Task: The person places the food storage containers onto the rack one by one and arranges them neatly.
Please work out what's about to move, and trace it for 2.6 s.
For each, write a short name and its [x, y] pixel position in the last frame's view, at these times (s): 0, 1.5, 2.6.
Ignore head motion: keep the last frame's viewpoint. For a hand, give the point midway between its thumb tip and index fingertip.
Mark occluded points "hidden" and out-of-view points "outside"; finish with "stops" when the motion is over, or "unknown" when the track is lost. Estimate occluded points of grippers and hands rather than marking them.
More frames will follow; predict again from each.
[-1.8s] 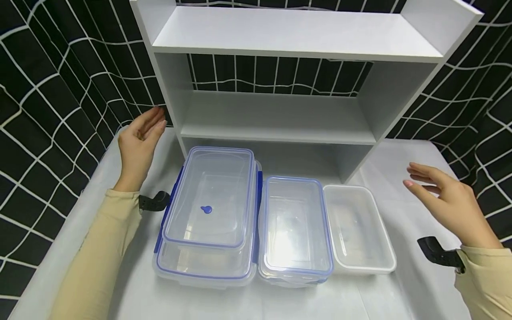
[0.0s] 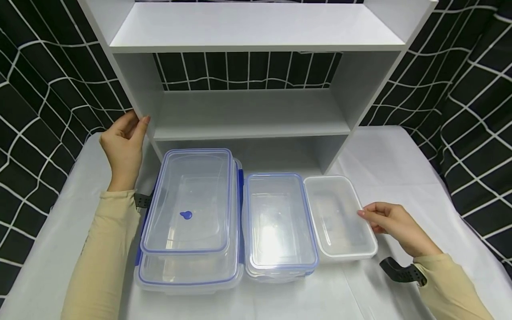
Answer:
clear container with white-rimmed lid: [339, 218] hidden [328, 89]

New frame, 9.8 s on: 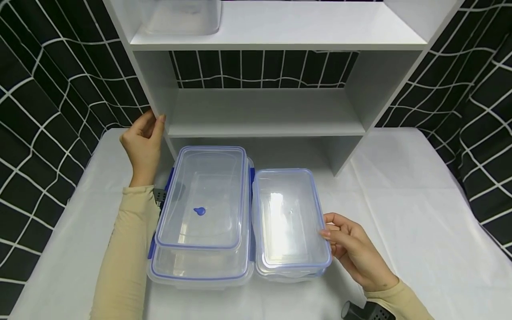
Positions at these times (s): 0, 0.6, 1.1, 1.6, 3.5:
narrow clear container with blue-rimmed lid: [291, 220] [303, 200] [306, 182] [310, 159] hidden
right hand: [325, 222] [339, 205] [342, 190] [351, 171] unknown

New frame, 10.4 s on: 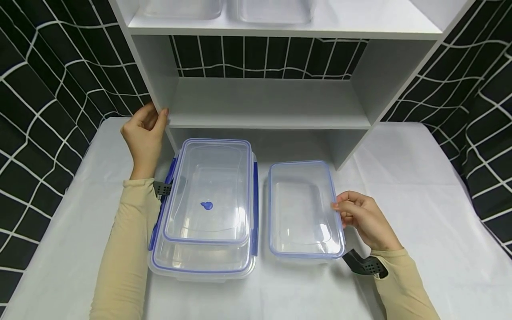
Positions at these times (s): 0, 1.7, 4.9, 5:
medium clear container with blue-rimmed lid: [305, 211] [388, 133] outside outside
right hand: [338, 201] [437, 130] outside outside

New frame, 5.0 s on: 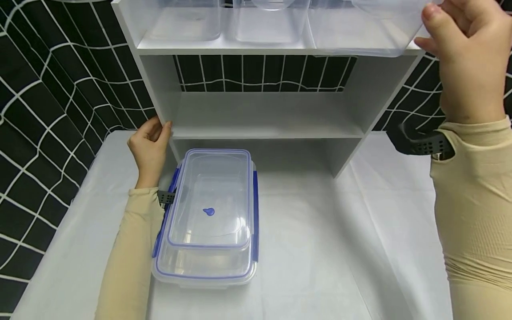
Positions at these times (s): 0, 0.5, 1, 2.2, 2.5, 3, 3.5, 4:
medium clear container with blue-rimmed lid: [365, 22] [358, 44] stops
clear container with blue vent on its lid: [212, 199] [212, 199] [212, 199] [211, 195] [212, 193] [213, 191] [218, 188] [230, 184]
right hand: [424, 14] [385, 109] [287, 198] [250, 219] [249, 219] [246, 215] [254, 210] [269, 207]

